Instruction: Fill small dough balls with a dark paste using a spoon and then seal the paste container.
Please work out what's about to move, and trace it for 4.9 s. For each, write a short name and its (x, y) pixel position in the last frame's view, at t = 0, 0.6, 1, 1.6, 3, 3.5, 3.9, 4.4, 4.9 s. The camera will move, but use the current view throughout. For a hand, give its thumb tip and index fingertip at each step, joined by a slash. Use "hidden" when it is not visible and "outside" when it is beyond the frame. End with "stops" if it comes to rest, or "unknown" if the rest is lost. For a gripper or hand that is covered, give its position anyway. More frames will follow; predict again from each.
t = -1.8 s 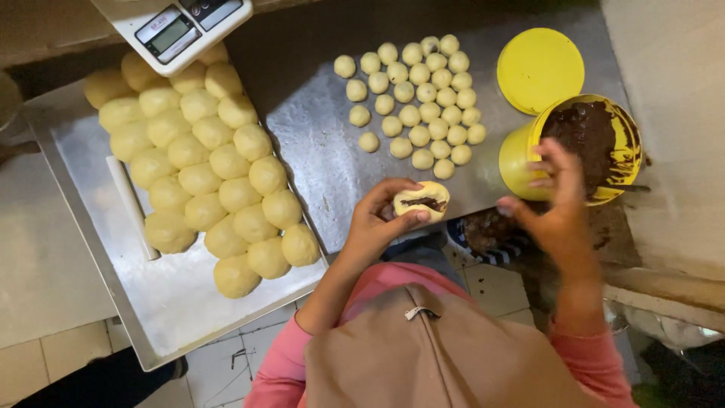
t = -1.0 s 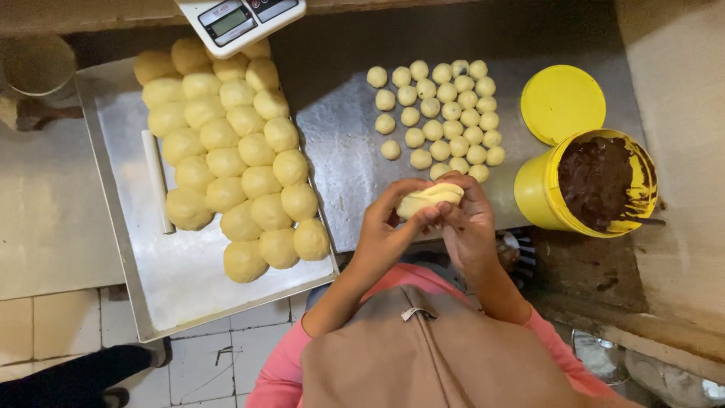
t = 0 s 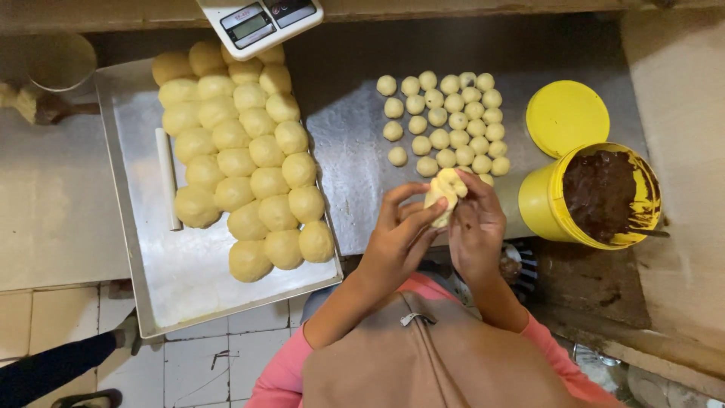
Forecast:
small filled dough ball: (444, 195) (427, 216) (431, 221) (449, 247) (450, 221) (452, 225) (444, 225) (440, 220) (444, 214)
left hand: (439, 225)/(445, 198) (428, 216)/(420, 204) (432, 237)/(429, 212) (445, 254)/(454, 219) (446, 244)/(444, 211) (446, 245)/(439, 193) (433, 230)/(438, 222) (434, 229)/(439, 225) (437, 224)/(440, 217)
right hand: (456, 202)/(462, 175) (446, 219)/(466, 174) (455, 222)/(449, 215) (450, 237)/(436, 186) (476, 231)/(445, 202) (478, 203)/(439, 211) (475, 202)/(419, 219) (463, 215)/(426, 202) (467, 197)/(424, 207)

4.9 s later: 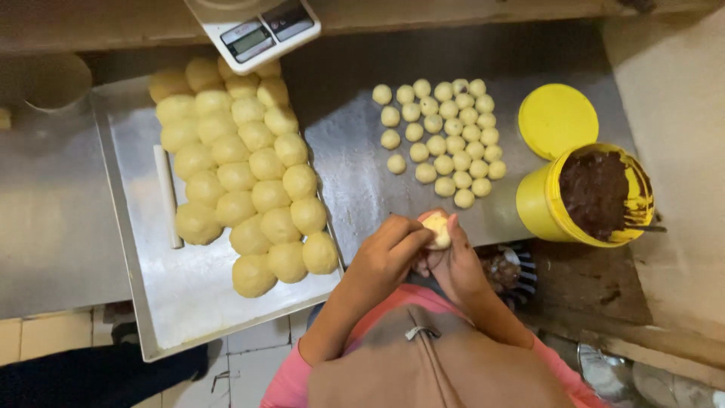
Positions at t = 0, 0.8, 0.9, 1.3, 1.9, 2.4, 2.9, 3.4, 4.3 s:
small filled dough ball: (437, 230) (401, 249) (392, 265) (410, 262) (395, 265) (395, 251) (416, 229) (411, 239) (425, 226)
left hand: (431, 241)/(434, 234) (359, 196)/(406, 176) (376, 207)/(417, 180) (365, 210)/(422, 182) (353, 198)/(404, 174) (348, 211)/(377, 168) (419, 242)/(414, 193) (416, 234)/(419, 230) (422, 248)/(421, 232)
right hand: (458, 212)/(417, 223) (378, 255)/(379, 217) (365, 288)/(358, 235) (374, 265)/(381, 245) (369, 293)/(377, 258) (406, 277)/(402, 252) (436, 212)/(418, 198) (428, 219)/(408, 216) (413, 237)/(412, 211)

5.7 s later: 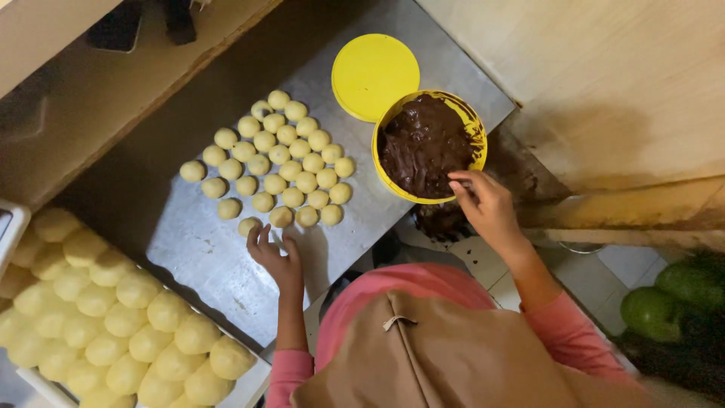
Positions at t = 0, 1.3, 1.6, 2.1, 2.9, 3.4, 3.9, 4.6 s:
small filled dough ball: (249, 227) (252, 264) stops
metal spoon: (455, 181) (436, 156) (402, 181) (397, 175) (476, 142) (494, 158) (510, 155) (547, 157)
left hand: (289, 235)/(272, 225) (372, 211)/(357, 193) (375, 211)/(360, 192) (374, 210)/(360, 193) (363, 202)/(354, 188) (365, 204)/(358, 189) stops
right hand: (454, 185)/(450, 175) (423, 152)/(412, 151) (398, 181)/(393, 174) (427, 193)/(413, 185) (502, 159)/(493, 150) (502, 171)/(505, 173) (531, 174)/(527, 172) (557, 175)/(551, 177)

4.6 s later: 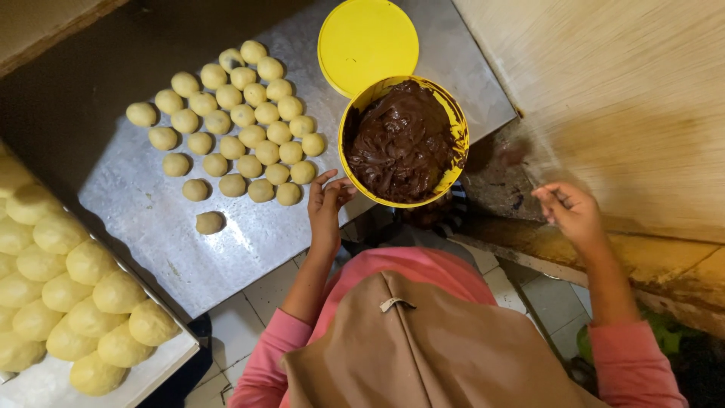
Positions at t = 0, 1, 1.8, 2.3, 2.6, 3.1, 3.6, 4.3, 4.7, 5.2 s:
metal spoon: (530, 179) (520, 159) (523, 144) (483, 125) (525, 105) (480, 118) (479, 124) (474, 122) (495, 132) (489, 108)
left hand: (332, 185)/(335, 172) (334, 183)/(336, 170) (326, 185)/(330, 172) (326, 184)/(327, 172) (324, 184)/(323, 173) stops
right hand: (543, 195)/(536, 195) (550, 178)/(549, 168) (557, 161)/(548, 147) (518, 135)/(513, 133) (551, 124)/(550, 117) (503, 132)/(495, 123) (493, 131)/(486, 124) (491, 132)/(486, 126) (511, 138)/(507, 133) (510, 119)/(503, 115)

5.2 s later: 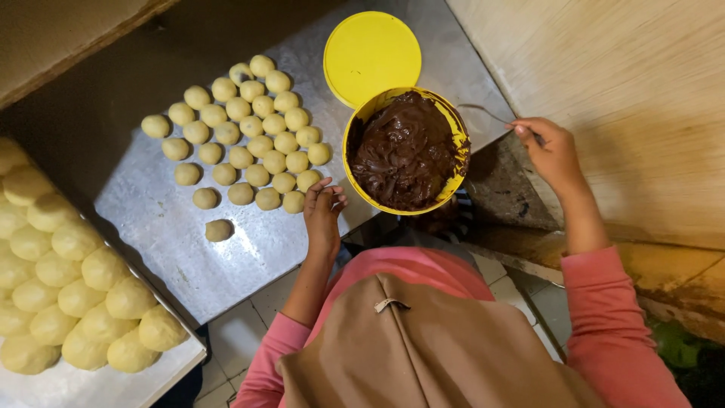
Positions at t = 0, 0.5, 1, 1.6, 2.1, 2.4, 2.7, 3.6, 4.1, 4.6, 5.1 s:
metal spoon: (495, 117) (494, 145) (272, 172) (54, 356) (36, 401) (52, 388) (59, 386) (51, 383) (102, 325) (150, 258) (252, 209)
left hand: (328, 190)/(329, 179) (360, 217)/(367, 191) (288, 200)/(309, 187) (91, 370)/(101, 352) outside/(78, 403) outside/(94, 397) outside/(103, 398) outside/(94, 399) (124, 355)/(145, 341) (158, 293)/(182, 289) (246, 245)/(264, 245)
right hand: (516, 127)/(509, 124) (526, 177)/(524, 162) (312, 216)/(313, 209) (182, 301)/(163, 281) (45, 346)/outside (60, 338)/outside (86, 338)/(5, 363) (118, 339)/(47, 337) (134, 313)/(92, 313) (221, 241)/(187, 216) (461, 147)/(427, 133)

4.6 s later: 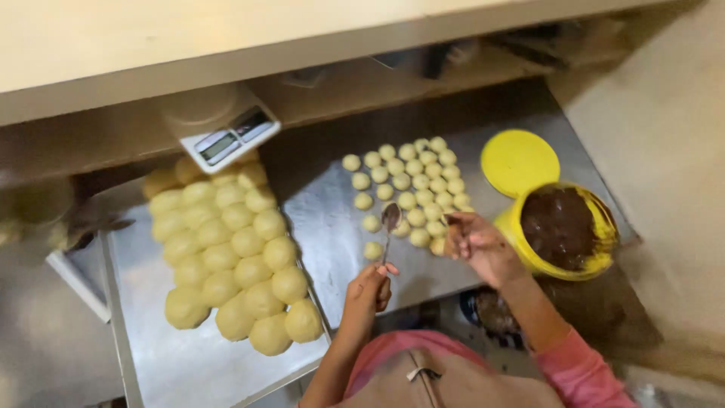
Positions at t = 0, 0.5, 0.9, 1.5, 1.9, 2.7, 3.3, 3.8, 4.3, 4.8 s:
metal spoon: (387, 239) (475, 234) (472, 228) (474, 227) (471, 228) (454, 227) (454, 227) (459, 226) (452, 227) (443, 228)
left hand: (379, 269)/(395, 274) (463, 258)/(473, 265) (465, 251)/(474, 258) (466, 250)/(476, 256) (464, 251)/(474, 256) (447, 251)/(458, 255) (448, 251)/(458, 256) (452, 251)/(463, 255) (444, 252)/(454, 257) (434, 252)/(445, 257)
right hand: (470, 242)/(451, 216) (630, 255)/(600, 236) (618, 256)/(580, 237) (612, 263)/(573, 246) (606, 259)/(575, 250) (615, 262)/(588, 256) (611, 246)/(595, 234) (597, 281)/(585, 269) (611, 272)/(580, 255) (596, 288)/(573, 274)

